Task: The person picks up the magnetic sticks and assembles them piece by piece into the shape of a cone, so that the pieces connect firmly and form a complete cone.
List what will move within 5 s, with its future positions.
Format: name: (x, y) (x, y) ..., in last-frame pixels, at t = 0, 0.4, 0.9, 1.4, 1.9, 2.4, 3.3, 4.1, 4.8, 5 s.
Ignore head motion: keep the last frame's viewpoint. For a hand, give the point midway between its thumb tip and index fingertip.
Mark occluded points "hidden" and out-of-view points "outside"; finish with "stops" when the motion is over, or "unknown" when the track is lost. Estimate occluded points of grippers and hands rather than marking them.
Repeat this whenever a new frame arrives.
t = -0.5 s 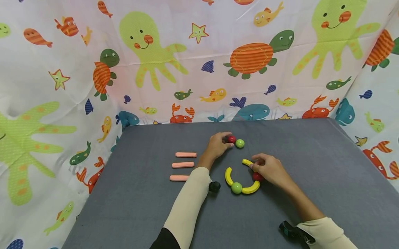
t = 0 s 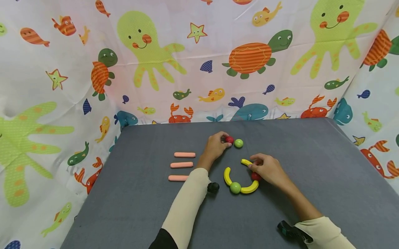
red magnetic ball: (230, 140) (227, 141) (228, 145) (227, 150) (231, 158) (233, 163) stops
left hand: (231, 139) (230, 140) (230, 144) (229, 149) (234, 157) (236, 161) (237, 161) (232, 166) (229, 169) (228, 167)

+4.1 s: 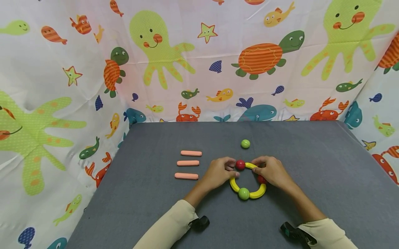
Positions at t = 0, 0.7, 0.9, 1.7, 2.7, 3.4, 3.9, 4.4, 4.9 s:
red magnetic ball: (240, 165) (240, 164) (241, 164) (242, 165) (242, 164) (250, 167) (260, 169) (265, 170) (266, 171)
red magnetic ball: (262, 180) (261, 180) (262, 180) (263, 182) (261, 182) (261, 192) stops
green magnetic ball: (244, 194) (243, 193) (243, 193) (239, 188) (239, 188) (234, 181) (237, 176) (239, 173) (240, 172)
curved yellow magnetic stick: (233, 183) (233, 183) (234, 182) (234, 176) (233, 175) (239, 169) (247, 167) (251, 167) (253, 167)
curved yellow magnetic stick: (259, 194) (259, 193) (259, 193) (254, 192) (255, 192) (245, 194) (243, 190) stops
curved yellow magnetic stick: (253, 167) (253, 166) (254, 166) (255, 168) hidden (263, 179) (267, 183) (269, 185) (270, 186)
straight pink magnetic stick: (186, 176) (186, 176) (186, 176) (186, 176) (186, 176) (186, 176) (186, 176) (188, 175) (194, 166)
left hand: (239, 166) (235, 169) (235, 168) (237, 163) (227, 167) (209, 170) (195, 169) (189, 171) (194, 165)
right hand: (252, 166) (253, 166) (253, 167) (254, 168) (243, 163) (250, 165) (257, 167) (262, 169) (264, 170)

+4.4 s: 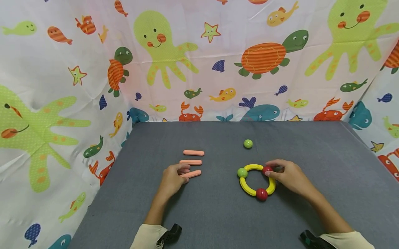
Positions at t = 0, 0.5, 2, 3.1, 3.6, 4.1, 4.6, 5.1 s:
red magnetic ball: (267, 170) (268, 171) (266, 178) (265, 178) (265, 178) (268, 176) (274, 176) (279, 177)
red magnetic ball: (262, 194) (261, 194) (245, 189) (243, 188) (243, 188) (247, 186) (252, 184) (254, 183)
green magnetic ball: (242, 173) (243, 172) (242, 165) (242, 166) (242, 166) (245, 163) (252, 162) (256, 161)
curved yellow magnetic stick: (254, 167) (255, 166) (257, 167) (255, 166) (255, 166) (259, 165) (266, 163) (271, 165)
curved yellow magnetic stick: (246, 188) (247, 188) (236, 177) (235, 177) (235, 177) (239, 174) (245, 172) (248, 171)
curved yellow magnetic stick: (272, 185) (273, 186) (259, 190) (258, 191) (258, 191) (262, 188) (268, 187) (270, 187)
straight pink magnetic stick: (191, 174) (196, 166) (225, 153) (243, 155) (242, 155) (246, 153) (252, 151) (258, 151)
left hand: (191, 171) (197, 164) (226, 156) (244, 156) (234, 157) (211, 157) (194, 157) (193, 161)
right hand: (265, 169) (266, 170) (265, 175) (264, 176) (264, 176) (267, 174) (273, 174) (277, 175)

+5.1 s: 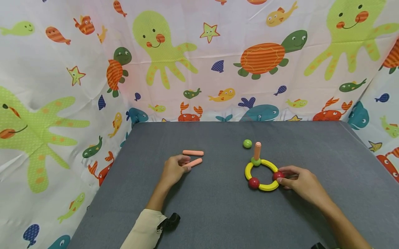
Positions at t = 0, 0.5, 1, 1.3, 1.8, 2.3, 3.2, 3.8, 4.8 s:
red magnetic ball: (278, 177) (273, 181) (267, 183) (263, 184) (258, 184) (256, 185) (255, 185) (256, 186) (245, 186)
red magnetic ball: (254, 183) (246, 180) (240, 176) (237, 173) (235, 170) (235, 170) (236, 170) (236, 170) (237, 164)
green magnetic ball: (256, 161) (256, 161) (255, 161) (255, 162) (255, 162) (256, 162) (256, 163) (255, 163) (259, 170)
curved yellow magnetic stick: (270, 165) (268, 168) (265, 168) (265, 169) (263, 170) (263, 171) (263, 172) (263, 174) (259, 183)
curved yellow magnetic stick: (247, 171) (245, 167) (243, 164) (243, 162) (243, 161) (243, 161) (243, 161) (243, 161) (249, 162)
curved yellow magnetic stick: (269, 187) (261, 188) (252, 186) (247, 184) (242, 183) (241, 182) (240, 182) (241, 183) (234, 177)
straight pink magnetic stick: (257, 151) (257, 151) (257, 150) (257, 151) (258, 150) (258, 151) (258, 151) (258, 152) (264, 159)
straight pink magnetic stick: (193, 164) (195, 160) (201, 154) (211, 155) (226, 156) (234, 157) (234, 160) (234, 159) (236, 152)
left hand: (193, 161) (194, 160) (204, 157) (214, 158) (228, 160) (237, 161) (237, 163) (237, 167) (236, 161)
right hand: (276, 175) (271, 179) (266, 182) (263, 182) (259, 184) (258, 185) (259, 181) (257, 159) (259, 169)

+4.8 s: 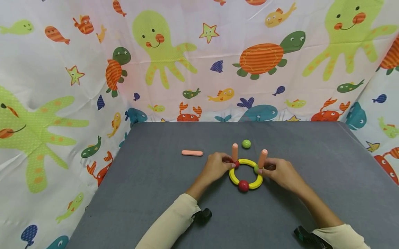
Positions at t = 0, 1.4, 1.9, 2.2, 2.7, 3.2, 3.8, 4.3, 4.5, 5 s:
red magnetic ball: (244, 186) (228, 172) stops
red magnetic ball: (236, 164) (244, 159) stops
green magnetic ball: (257, 169) (252, 180) stops
curved yellow magnetic stick: (257, 183) (239, 184) stops
curved yellow magnetic stick: (233, 177) hidden (233, 160) stops
straight pink magnetic stick: (262, 159) (257, 171) stops
straight pink magnetic stick: (235, 152) (246, 148) stops
straight pink magnetic stick: (192, 153) (192, 153) (192, 153) (192, 153) (192, 153) (194, 155) (190, 150) (199, 151) (207, 154) (226, 161)
left hand: (235, 161) (243, 155) (223, 150) (206, 148) (192, 152) (192, 155) (190, 151) (203, 155) (211, 158) (230, 164)
right hand: (258, 169) (253, 181) stops

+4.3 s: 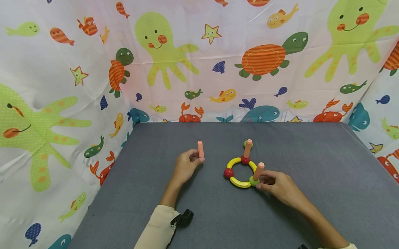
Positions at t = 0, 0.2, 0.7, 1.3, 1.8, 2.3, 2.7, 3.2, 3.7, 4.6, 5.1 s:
green magnetic ball: (247, 144) (247, 144) (247, 144) (247, 144) (247, 144) (247, 144) (247, 144) (247, 144) (251, 144) (257, 145) (256, 138)
straight pink magnetic stick: (201, 151) (209, 154) (228, 161) (231, 164) stops
left hand: (205, 155) (213, 158) (231, 165) (234, 166) (234, 167) (234, 166) (233, 166) (234, 166) (233, 166) (235, 164) (236, 163)
right hand: (255, 182) (255, 182) (255, 181) (261, 177) (261, 158) (255, 147) (253, 142) (249, 142) (250, 143) (256, 143) (256, 137)

